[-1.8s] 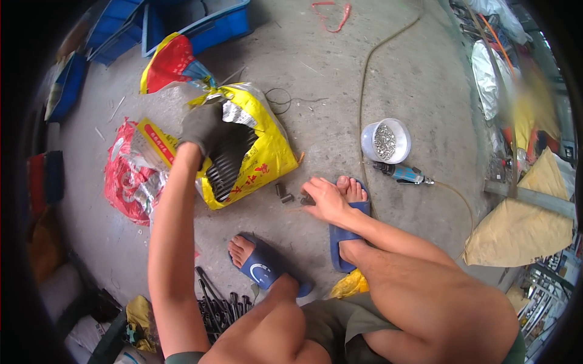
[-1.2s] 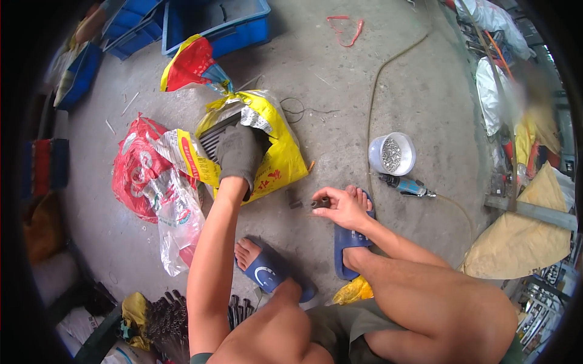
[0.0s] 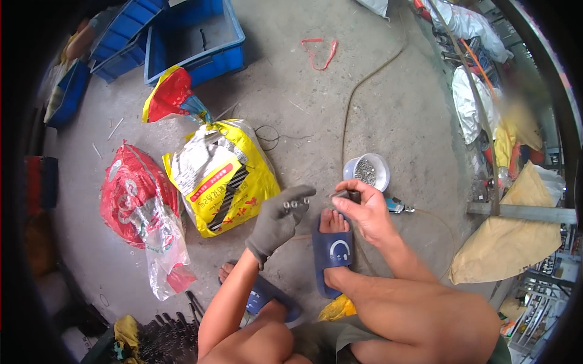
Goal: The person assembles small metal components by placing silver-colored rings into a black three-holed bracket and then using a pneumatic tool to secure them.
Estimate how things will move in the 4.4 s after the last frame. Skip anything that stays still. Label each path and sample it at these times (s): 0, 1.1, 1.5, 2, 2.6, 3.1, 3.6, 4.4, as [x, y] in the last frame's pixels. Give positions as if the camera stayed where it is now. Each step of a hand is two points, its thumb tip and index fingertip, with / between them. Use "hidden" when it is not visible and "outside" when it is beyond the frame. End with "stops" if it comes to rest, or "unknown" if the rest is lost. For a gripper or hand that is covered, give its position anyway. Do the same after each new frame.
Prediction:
bunch of black metal rods: [295, 204] [313, 204] [315, 209] [318, 214] [310, 209] [301, 200] [291, 172] hidden
short black metal sleeve: [344, 196] [328, 202] [327, 210] hidden hidden hidden [296, 162] hidden
short black metal sleeve: hidden [360, 200] [343, 211] [335, 208] [327, 204] [320, 195] [311, 157] hidden
left hand: [306, 206]/[310, 193] [316, 209]/[319, 194] [314, 217]/[324, 202] [318, 217]/[328, 202] [315, 215]/[322, 198] [308, 209]/[314, 197] [304, 187]/[314, 176] [316, 214]/[316, 203]
right hand: [335, 200]/[335, 189] [352, 208]/[349, 183] [331, 216]/[327, 198] [334, 210]/[336, 195] [329, 211]/[330, 200] [315, 206]/[323, 193] [277, 237]/[279, 235] [322, 212]/[324, 200]

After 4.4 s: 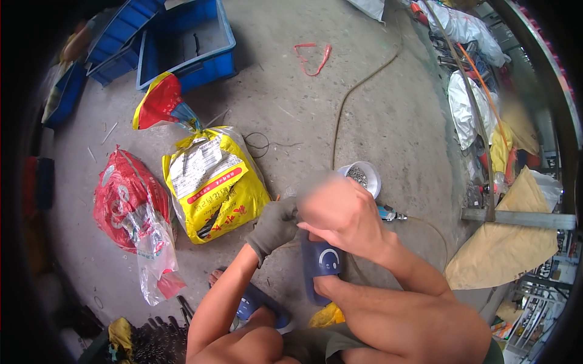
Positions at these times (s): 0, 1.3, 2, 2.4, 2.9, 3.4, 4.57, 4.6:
bunch of black metal rods: hidden [304, 218] [316, 213] [318, 218] [314, 213] [302, 213] [307, 211] [307, 212]
small silver screws: hidden hidden [367, 181] [317, 205] [321, 213] [309, 211] hidden hidden
left hand: [306, 222]/[306, 211] [325, 214]/[316, 205] [332, 212]/[326, 199] [336, 223]/[330, 196] [331, 218]/[325, 192] [320, 212]/[312, 185] [329, 223]/[316, 188] [328, 225]/[315, 189]
right hand: [308, 222]/[309, 210] [352, 187]/[351, 182] [371, 183]/[365, 178] [324, 206]/[324, 197] [329, 214]/[324, 209] [349, 183]/[348, 178] [316, 222]/[319, 214] [315, 222]/[319, 215]

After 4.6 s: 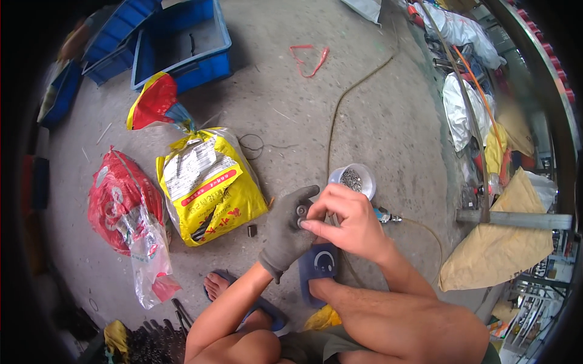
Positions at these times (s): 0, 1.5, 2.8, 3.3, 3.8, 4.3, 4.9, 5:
blue and silver pneumatic screwdriver: [380, 215] [430, 182] [376, 210] [392, 223] [407, 206] [383, 226] [439, 176] [415, 189]
bunch of black metal rods: [302, 215] [301, 217] [314, 211] [314, 214] [311, 210] [286, 217] [236, 231] [178, 285]
left hand: [323, 228]/[310, 192] [323, 209]/[310, 217] [333, 213]/[323, 205] [331, 221]/[318, 214] [334, 219]/[318, 210] [341, 228]/[335, 210] [272, 242]/[253, 250] [201, 289]/[191, 292]
right hand: [311, 226]/[314, 218] [420, 172]/[405, 142] [330, 202]/[334, 180] [344, 217]/[348, 193] [351, 205]/[354, 177] [337, 219]/[342, 193] [431, 165]/[429, 161] [401, 175]/[402, 181]

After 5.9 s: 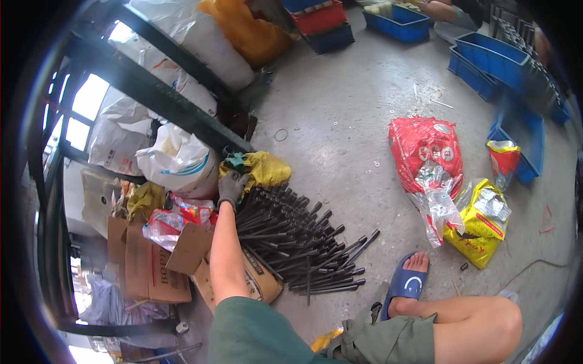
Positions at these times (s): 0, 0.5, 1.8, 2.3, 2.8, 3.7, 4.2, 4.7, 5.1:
red and clear plastic bag: [428, 168] [428, 168] [428, 168] [393, 162] [410, 169] [408, 183] [409, 179] [410, 177] [407, 194]
left hand: [247, 176]/[237, 178] [270, 180]/[261, 174] [433, 167]/[414, 164] [417, 110]/[401, 116] [420, 115]/[405, 112] [401, 169]/[405, 175] [400, 178]/[408, 184] [409, 176]/[425, 179] [417, 205]/[421, 199]
right hand: [425, 305]/[426, 306] [465, 318]/[467, 316] [457, 259]/[461, 249] [450, 215]/[442, 232] [424, 229]/[422, 241] [438, 162]/[453, 177] [435, 175]/[455, 180] [434, 169]/[438, 183] [428, 192]/[436, 199]

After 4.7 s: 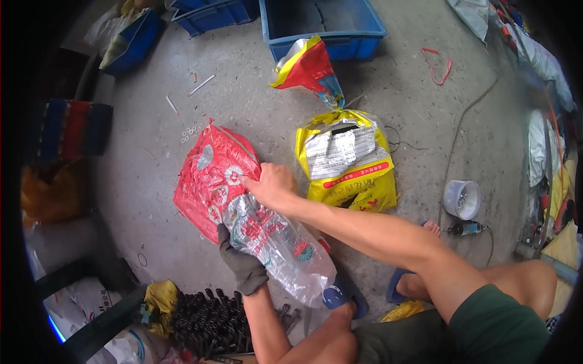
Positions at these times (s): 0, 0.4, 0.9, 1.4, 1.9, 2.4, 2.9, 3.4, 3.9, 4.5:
red and clear plastic bag: [235, 198] [254, 215] [258, 215] [261, 217] [256, 215] [267, 224] [273, 218] [274, 216] [272, 222] [249, 213]
left hand: [220, 225]/[238, 205] [256, 239]/[256, 222] [283, 249]/[281, 229] [295, 262]/[284, 245] [214, 240]/[238, 218] [218, 241]/[231, 219] [266, 242]/[276, 224] [280, 243]/[283, 224] [268, 243]/[283, 225] [227, 245]/[240, 230]
right hand: [238, 181]/[263, 177] [256, 208]/[281, 185] [258, 224]/[291, 193] [296, 236]/[302, 206] [239, 189]/[268, 160] [240, 158]/[252, 166] [273, 185]/[281, 197] [289, 225]/[283, 216] [270, 227]/[280, 228] [287, 252]/[287, 188]

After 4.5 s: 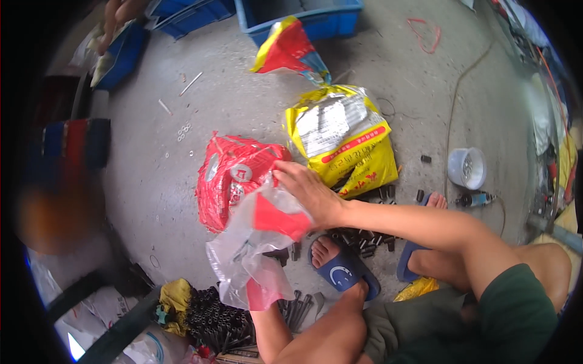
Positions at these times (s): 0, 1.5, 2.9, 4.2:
red and clear plastic bag: [246, 200] [191, 139] [207, 147] [207, 147]
heap of short black metal sleeves: [366, 237] [366, 237] [379, 235] [397, 236]
left hand: [230, 235]/[242, 220] [194, 130]/[183, 127] [349, 225]/[314, 204] [341, 167]/[331, 165]
right hand: [288, 236]/[280, 170] [235, 144]/[234, 121] [416, 214]/[420, 200] [404, 198]/[410, 168]

